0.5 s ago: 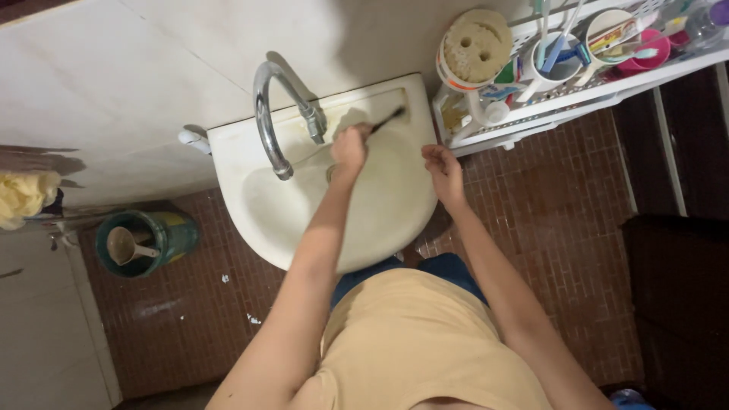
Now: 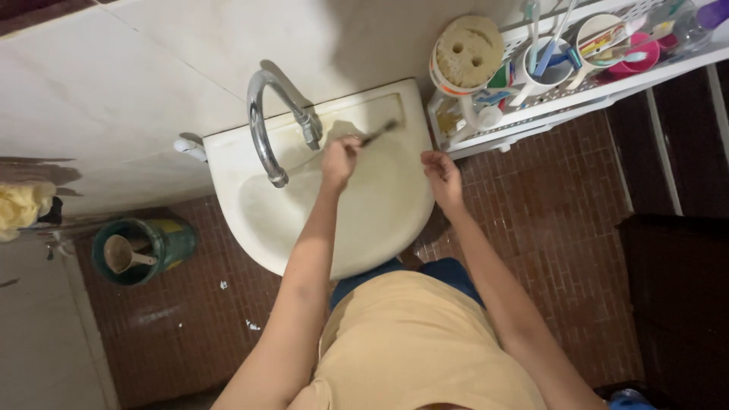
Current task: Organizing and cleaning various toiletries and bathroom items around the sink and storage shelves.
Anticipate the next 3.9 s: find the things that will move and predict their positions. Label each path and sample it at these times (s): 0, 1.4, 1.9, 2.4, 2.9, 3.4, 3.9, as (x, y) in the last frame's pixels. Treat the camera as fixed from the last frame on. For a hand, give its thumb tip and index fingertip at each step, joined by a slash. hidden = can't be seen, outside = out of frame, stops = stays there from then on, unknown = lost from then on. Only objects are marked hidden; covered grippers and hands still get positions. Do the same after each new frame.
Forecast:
black cleaning toothbrush: (377, 133) (385, 130) (378, 125) (383, 102) (390, 134) (366, 126) (373, 130)
left hand: (353, 146)/(358, 140) (362, 145)/(367, 143) (357, 141)/(362, 142) (366, 119)/(367, 114) (372, 151)/(374, 145) (357, 148)/(362, 138) (364, 152)/(363, 150)

